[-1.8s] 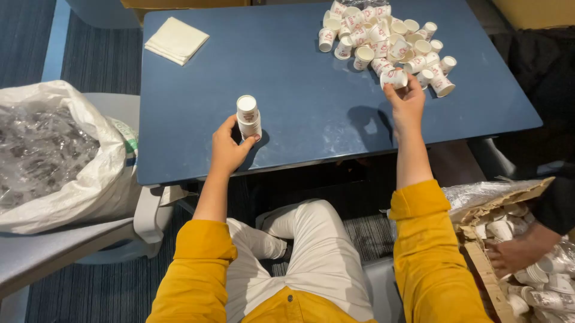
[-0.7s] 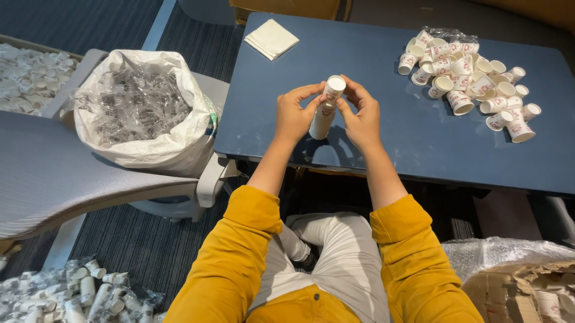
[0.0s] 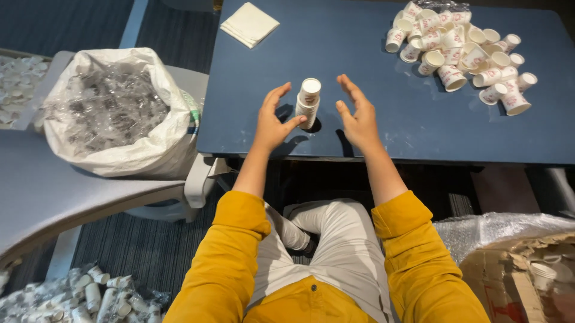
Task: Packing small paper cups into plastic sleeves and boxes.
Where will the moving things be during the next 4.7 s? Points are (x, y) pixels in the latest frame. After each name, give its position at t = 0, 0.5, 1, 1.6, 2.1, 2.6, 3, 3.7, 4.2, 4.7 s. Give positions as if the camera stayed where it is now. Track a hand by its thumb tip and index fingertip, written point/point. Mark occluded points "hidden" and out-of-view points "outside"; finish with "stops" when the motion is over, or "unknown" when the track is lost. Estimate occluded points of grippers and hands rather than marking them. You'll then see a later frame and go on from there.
stack of white paper cups: (307, 105) (307, 105) (307, 105) (307, 105) (307, 105) (313, 105) (314, 101) (313, 98) (314, 100) (319, 103)
white paper cup with red print: (492, 93) (502, 93) (463, 83) (324, 81) (313, 75) (314, 90) (317, 88) (315, 83) (317, 86) (324, 89)
left hand: (305, 117)/(291, 86) (272, 93)/(277, 85) (270, 90)/(279, 84) (319, 96)/(316, 74) (313, 90)/(306, 67) (311, 108)/(307, 86) (308, 121)/(308, 98) (312, 124)/(305, 94) (314, 129)/(295, 82) (315, 124)/(305, 94)
right hand: (337, 102)/(342, 76) (486, 102)/(513, 82) (461, 88)/(481, 75) (329, 87)/(332, 69) (322, 79)/(315, 67) (313, 104)/(313, 85) (307, 118)/(331, 77) (309, 128)/(339, 81) (308, 128)/(330, 87) (313, 129)/(325, 98)

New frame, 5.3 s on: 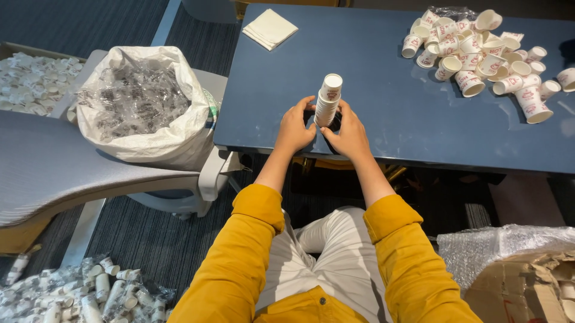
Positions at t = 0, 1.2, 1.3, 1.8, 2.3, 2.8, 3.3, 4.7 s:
clear plastic sleeve with black print: hidden hidden hidden hidden hidden (270, 141) (271, 137) (282, 129)
left hand: (314, 125)/(313, 96) (317, 123)/(313, 99) (311, 119)/(305, 96) (148, 95)/(135, 85) unknown
right hand: (322, 129)/(337, 99) (323, 129)/(335, 104) (319, 130)/(332, 108) (321, 129)/(337, 107) (326, 129)/(342, 104) (308, 170)/(314, 145) (310, 172)/(316, 156) (306, 152)/(308, 145)

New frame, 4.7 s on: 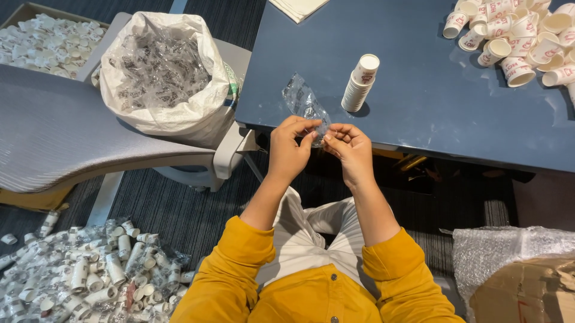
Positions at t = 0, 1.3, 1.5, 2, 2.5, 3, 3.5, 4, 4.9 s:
stack of white paper cups: (359, 84) (359, 84) (360, 83) (364, 84) (357, 90) (354, 90) (356, 93) stops
white paper cup with red print: (366, 68) (366, 68) (365, 71) (367, 69) (351, 81) (345, 81) hidden hidden hidden
clear plastic sleeve with black print: (306, 108) (307, 94) (302, 82) (298, 75) (310, 71) (300, 61) (294, 56) (305, 81) (305, 72)
left hand: (315, 134)/(321, 121) (303, 105)/(302, 101) (302, 91)/(300, 88) (309, 81)/(309, 78) (328, 63)/(327, 65) (334, 78)/(336, 73) (344, 77)/(350, 69) (349, 85)/(356, 75) (343, 87)/(351, 83)
right hand: (329, 134)/(331, 127) (353, 101)/(395, 71) (338, 93)/(381, 58) (350, 96)/(375, 66) (349, 105)/(362, 75) (356, 106)/(363, 74) (356, 107)/(359, 76) (359, 108)/(361, 77) (353, 109)/(355, 78)

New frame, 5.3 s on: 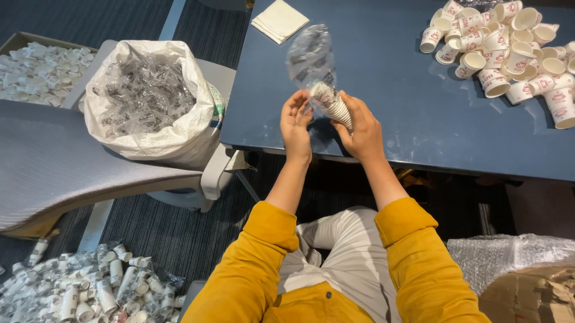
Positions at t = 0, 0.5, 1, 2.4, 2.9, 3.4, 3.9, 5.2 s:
stack of white paper cups: (333, 106) (341, 106) (341, 106) (329, 110) (324, 112) (320, 113) (323, 108) (331, 112)
clear plastic sleeve with black print: (312, 63) (361, 44) (353, 43) (297, 77) (283, 82) (285, 84) (307, 79) (329, 111)
left hand: (302, 110)/(297, 97) (320, 92)/(313, 72) (313, 93)/(319, 87) (329, 97)/(328, 90) (316, 95)/(312, 88) (315, 98)/(314, 89) (328, 104)/(324, 93) (327, 106)/(332, 105)
right hand: (333, 122)/(342, 92) (337, 121)/(350, 93) (336, 122)/(347, 93) (332, 126)/(343, 103) (333, 134)/(339, 108) (335, 140)/(337, 111) (324, 142)/(344, 108) (348, 117)/(355, 111)

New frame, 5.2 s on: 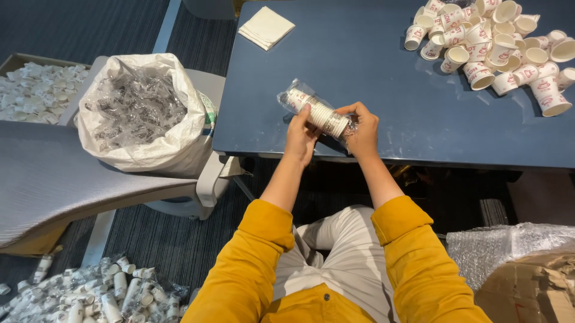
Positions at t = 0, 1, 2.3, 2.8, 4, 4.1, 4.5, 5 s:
stack of white paper cups: (317, 112) (312, 106) (301, 104) (303, 103) (316, 120) (314, 121) (317, 124) (319, 130)
clear plastic sleeve with black print: (315, 111) (314, 108) (300, 103) (301, 102) (314, 118) (313, 118) (315, 121) (318, 128)
left hand: (313, 107)/(319, 106) (325, 113)/(328, 106) (319, 112)/(319, 100) (320, 115)/(318, 99) (294, 101)/(296, 86) (291, 100)/(294, 88) (305, 115)/(292, 94) (302, 121)/(295, 109)
right hand: (334, 116)/(341, 111) (338, 119)/(345, 118) (327, 125)/(334, 123) (324, 128)/(324, 123) (324, 131)/(324, 118) (324, 131)/(322, 121) (333, 140)/(330, 131) (350, 150)/(348, 128)

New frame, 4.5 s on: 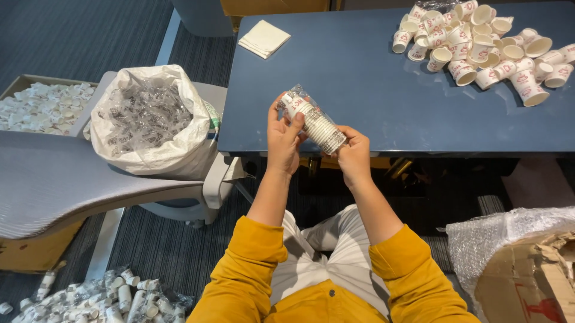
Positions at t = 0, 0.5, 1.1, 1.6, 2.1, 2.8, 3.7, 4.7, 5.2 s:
stack of white paper cups: (314, 123) (316, 128) (307, 135) (378, 198) outside outside outside stops
clear plastic sleeve with black print: (312, 120) (315, 126) (306, 133) (376, 197) outside outside outside stops
left hand: (302, 112)/(290, 95) (299, 118)/(293, 109) (301, 128)/(302, 116) (362, 195)/(363, 180) (403, 233)/(415, 216) (348, 204)/(359, 197) (351, 216)/(361, 206) (272, 171)/(273, 156) (269, 120)/(259, 107)
right hand: (328, 136)/(326, 128) (344, 143)/(342, 124) (333, 151)/(337, 143) (394, 234)/(436, 193) outside outside outside (502, 303)/(552, 282) (474, 299)/(493, 272)

